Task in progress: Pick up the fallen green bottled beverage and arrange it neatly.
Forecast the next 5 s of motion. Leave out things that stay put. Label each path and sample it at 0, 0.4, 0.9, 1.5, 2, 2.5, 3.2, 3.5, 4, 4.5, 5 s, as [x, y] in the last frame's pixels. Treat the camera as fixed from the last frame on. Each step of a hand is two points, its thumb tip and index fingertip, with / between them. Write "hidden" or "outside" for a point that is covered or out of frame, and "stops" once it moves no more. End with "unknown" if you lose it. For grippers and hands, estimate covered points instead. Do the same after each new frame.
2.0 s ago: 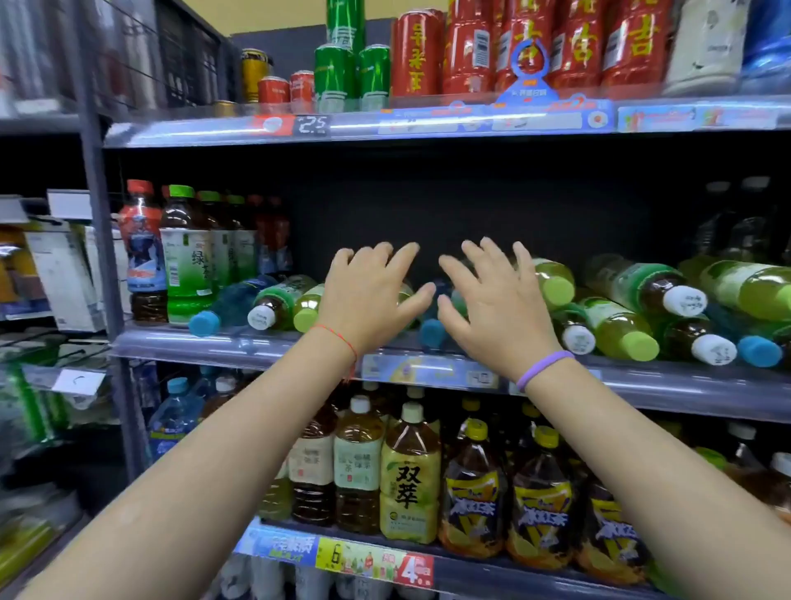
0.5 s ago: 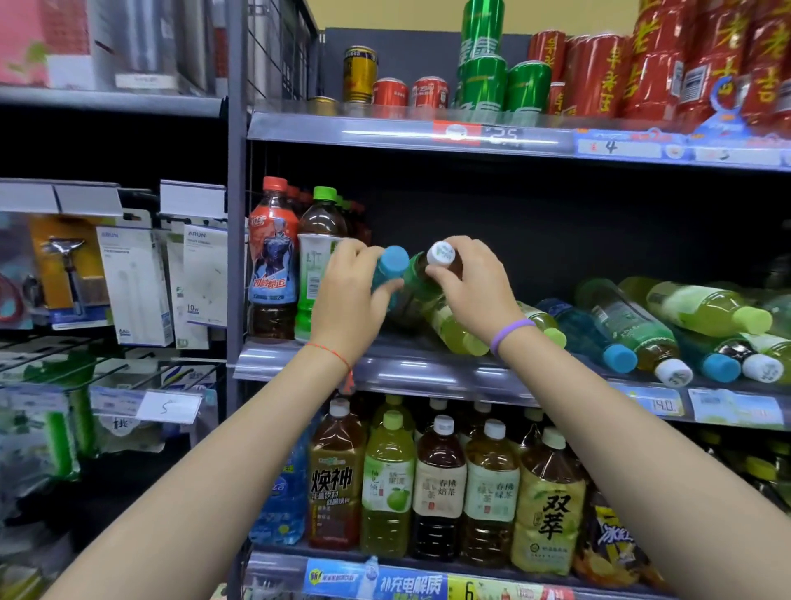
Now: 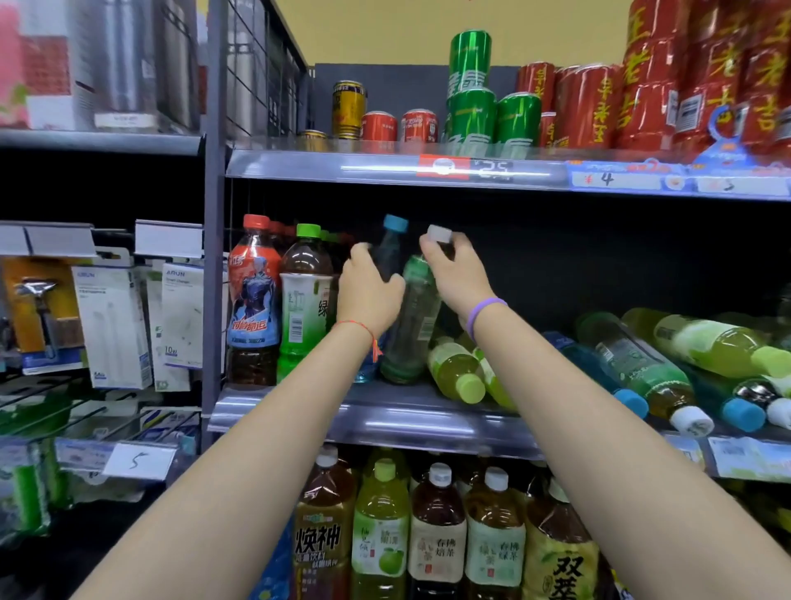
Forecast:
blue water bottle: [381, 291] [369, 294] [373, 296] [365, 303] stops
white-capped clear jasmine tea bottle: [414, 309] [406, 306] [403, 287] stops
green pomelo drink bottle: hidden hidden hidden [457, 349] [462, 294] [439, 305] [432, 302] [443, 284] stops
green pomelo drink bottle: [454, 367] [454, 367] [454, 367] [454, 367] [454, 367] [454, 367] [486, 352] [476, 311] [426, 301] [422, 310] [422, 310]
green pomelo drink bottle: [497, 377] [497, 377] [497, 377] [497, 377] [497, 377] [497, 377] [497, 377] [497, 377] [516, 355] [524, 357] [539, 298]
left hand: [396, 268]/[371, 249] [385, 282]/[349, 239] [391, 280]/[358, 233] [432, 353]/[448, 323] [474, 330]/[447, 308] [456, 322]/[415, 289] [419, 351]/[428, 304] [486, 357]/[458, 309] [438, 355]/[437, 293] [495, 370]/[495, 324] [540, 340]/[504, 302]
right hand: [424, 236]/[432, 238] [389, 305]/[410, 291] [417, 342]/[430, 336] [455, 346]/[475, 337] [475, 255]/[485, 260] [518, 370]/[465, 353] [494, 378]/[464, 333] [463, 283]/[474, 272] [495, 367]/[510, 338] [502, 359]/[526, 344] [554, 245]/[557, 262]

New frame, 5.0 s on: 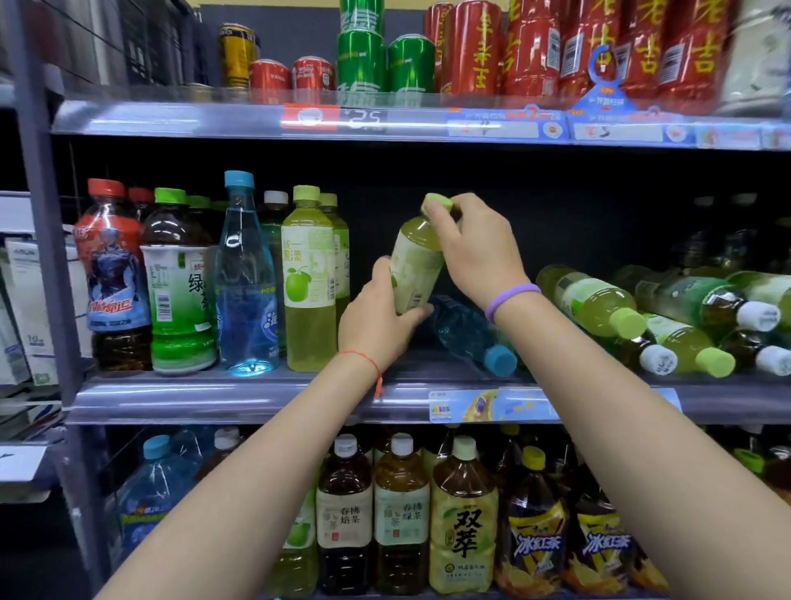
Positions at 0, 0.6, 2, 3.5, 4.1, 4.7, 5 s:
green pomelo drink bottle: [415, 260] [384, 264] [379, 228] stops
blue water bottle: [470, 334] [445, 340] [381, 269] [360, 273] stops
white-capped clear jasmine tea bottle: [515, 339] [515, 339] [515, 339] [474, 325] [479, 276] [445, 281] [434, 281]
blue water bottle: hidden hidden hidden [533, 316] [524, 280] [500, 271] [481, 268]
left hand: [432, 304]/[398, 267] [405, 295]/[406, 259] [395, 327]/[370, 259] [449, 336]/[442, 321] [479, 241]/[451, 225] [454, 271]/[442, 214] [445, 266]/[432, 217]
right hand: [429, 202]/[440, 221] [463, 307]/[452, 315] [394, 268]/[410, 304] [479, 299]/[493, 282] [492, 233]/[495, 230] [480, 206]/[487, 205] [453, 223]/[464, 228]

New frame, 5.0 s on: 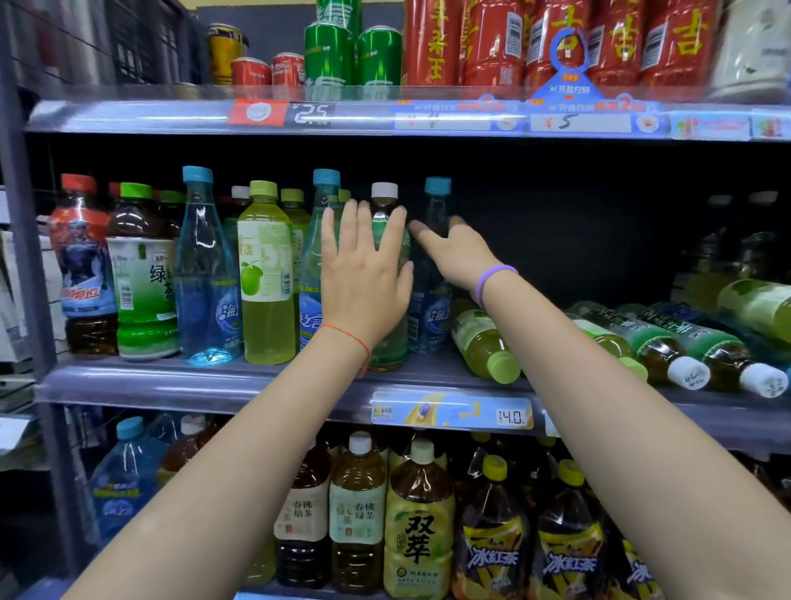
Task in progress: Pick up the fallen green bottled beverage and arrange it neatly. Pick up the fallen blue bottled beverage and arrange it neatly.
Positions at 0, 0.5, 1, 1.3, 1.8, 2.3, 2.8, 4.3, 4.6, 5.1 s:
blue water bottle: [433, 266] [422, 271] [421, 214] stops
green pomelo drink bottle: [483, 344] [483, 344] [503, 358] [502, 357] [499, 338] [489, 282] [455, 279] [437, 275] stops
white-capped clear jasmine tea bottle: [556, 357] [556, 357] [556, 357] [556, 357] [556, 357] [556, 357] [556, 357] [522, 306] [519, 293] [493, 280]
left hand: [402, 264]/[389, 213] [416, 282]/[417, 250] [480, 367]/[521, 336] [479, 366]/[518, 346] [505, 348]/[488, 323] [473, 284]/[457, 240] [478, 325]/[450, 248] [540, 257]/[513, 252] [536, 239]/[514, 216] [487, 314]/[497, 277]
right hand: [412, 219]/[432, 225] [429, 237]/[434, 258] [511, 307]/[472, 315] [518, 308]/[479, 316] [515, 321]/[466, 309] [458, 300]/[470, 270] [452, 285]/[468, 305] [518, 333]/[495, 288] [488, 326]/[488, 281] [489, 284]/[498, 285]

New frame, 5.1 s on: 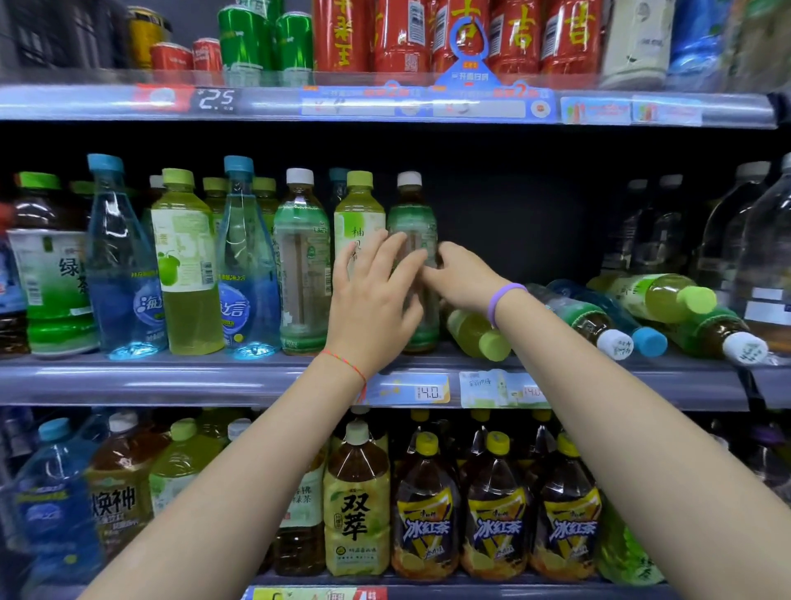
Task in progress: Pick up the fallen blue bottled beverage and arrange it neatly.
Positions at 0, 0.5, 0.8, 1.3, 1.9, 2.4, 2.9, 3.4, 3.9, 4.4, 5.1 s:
green pomelo drink bottle: [477, 333] [434, 335] [433, 340] [519, 333] [536, 285] [514, 254] [462, 257] [489, 237] stops
white-capped clear jasmine tea bottle: [554, 324] [554, 324] [554, 324] [554, 324] [554, 324] [554, 324] [554, 324] [539, 329] [536, 303] [529, 259] [458, 261]
left hand: [407, 296]/[415, 259] [411, 312]/[408, 310] [468, 347]/[462, 315] [505, 345]/[480, 300] [501, 274]/[482, 265] [488, 267]/[469, 221] [443, 314]/[454, 280] [531, 361]/[543, 319] [541, 313]/[533, 288] [491, 280]/[478, 262] [477, 296]/[480, 249]
right hand: [410, 267]/[423, 268] [429, 309]/[427, 288] [477, 291]/[449, 298] [505, 291]/[485, 305] [480, 301]/[458, 276] [462, 272]/[466, 245] [450, 291]/[458, 274] [527, 299]/[493, 299] [530, 308]/[493, 285] [498, 274]/[502, 258] [476, 296]/[469, 288]

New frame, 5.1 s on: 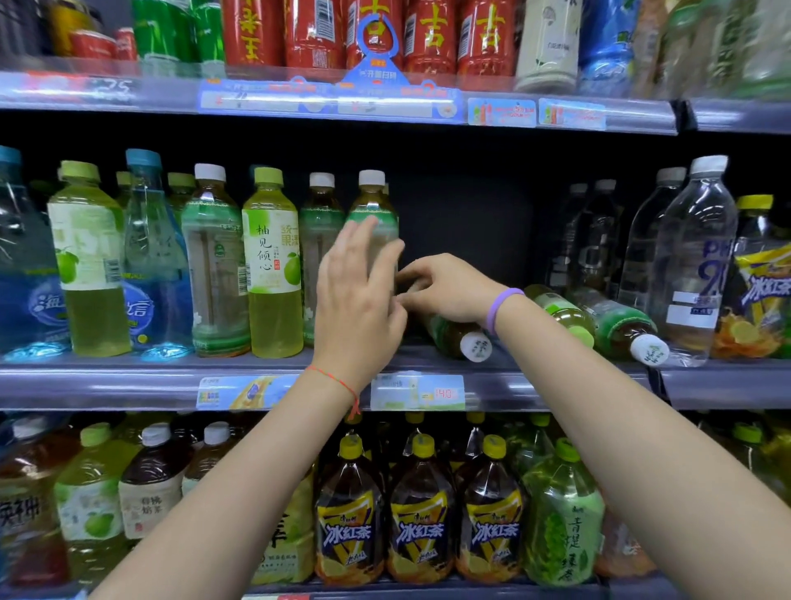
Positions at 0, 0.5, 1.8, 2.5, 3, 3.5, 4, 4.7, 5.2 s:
white-capped clear jasmine tea bottle: [455, 333] [474, 327] [448, 260] [433, 262] stops
blue water bottle: [538, 339] [538, 339] [538, 339] [528, 326] [534, 257] [511, 253] [496, 254] stops
green pomelo drink bottle: [560, 314] [560, 314] [560, 314] [560, 314] [560, 314] [560, 314] [570, 324] [557, 264] [522, 264]
left hand: [389, 296]/[392, 248] [468, 344]/[482, 296] [469, 308]/[420, 244] [529, 331]/[508, 310] [508, 286]/[491, 234] [486, 313]/[493, 274] [595, 337]/[575, 304] [562, 269]/[542, 235] [544, 311]/[512, 247]
right hand: [393, 296]/[389, 288] [490, 303]/[441, 302] [445, 256]/[457, 280] [523, 308]/[478, 294] [492, 265]/[513, 242] [506, 270]/[506, 262] [591, 292]/[556, 302] [544, 275]/[558, 248] [550, 244]/[551, 267]

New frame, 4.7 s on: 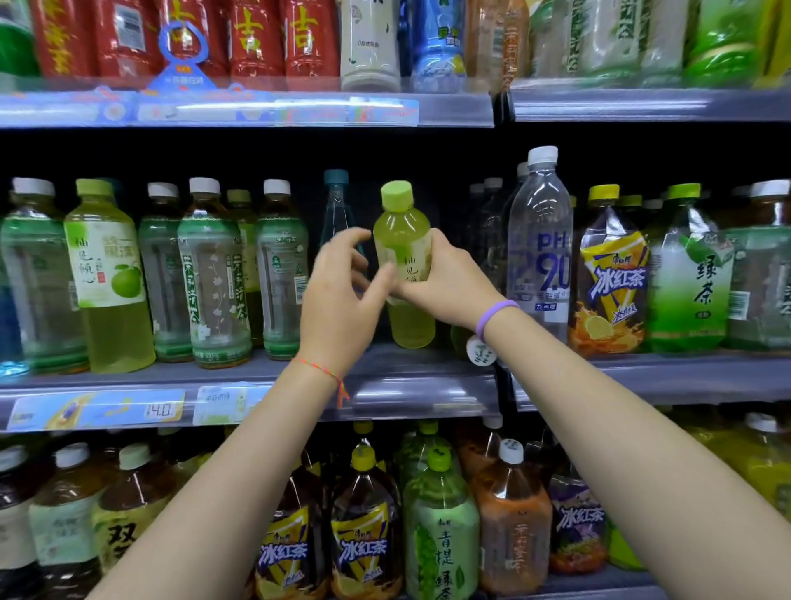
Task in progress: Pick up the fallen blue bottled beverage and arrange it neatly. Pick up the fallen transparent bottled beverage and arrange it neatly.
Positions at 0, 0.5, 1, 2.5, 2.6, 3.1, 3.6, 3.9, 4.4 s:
green pomelo drink bottle: [405, 265] [380, 267] [378, 259] [381, 265] [380, 265] [406, 264] [409, 264] [379, 267] [371, 267]
white-capped clear jasmine tea bottle: [473, 344] [473, 344] [425, 329] [427, 268] [427, 266] [439, 268] [452, 264] stops
left hand: [389, 269]/[370, 235] [396, 314]/[356, 250] [447, 343]/[426, 319] [406, 312]/[351, 303] [406, 311]/[352, 304] [397, 312]/[384, 297] [424, 297]/[393, 272] [398, 300]/[367, 284] [304, 294]/[245, 238]
right hand: [379, 277]/[409, 249] [391, 245]/[404, 268] [449, 304]/[417, 302] [409, 290]/[447, 275] [411, 300]/[448, 280] [416, 305]/[457, 291] [437, 299]/[472, 279] [441, 302]/[475, 250] [351, 295]/[385, 278]

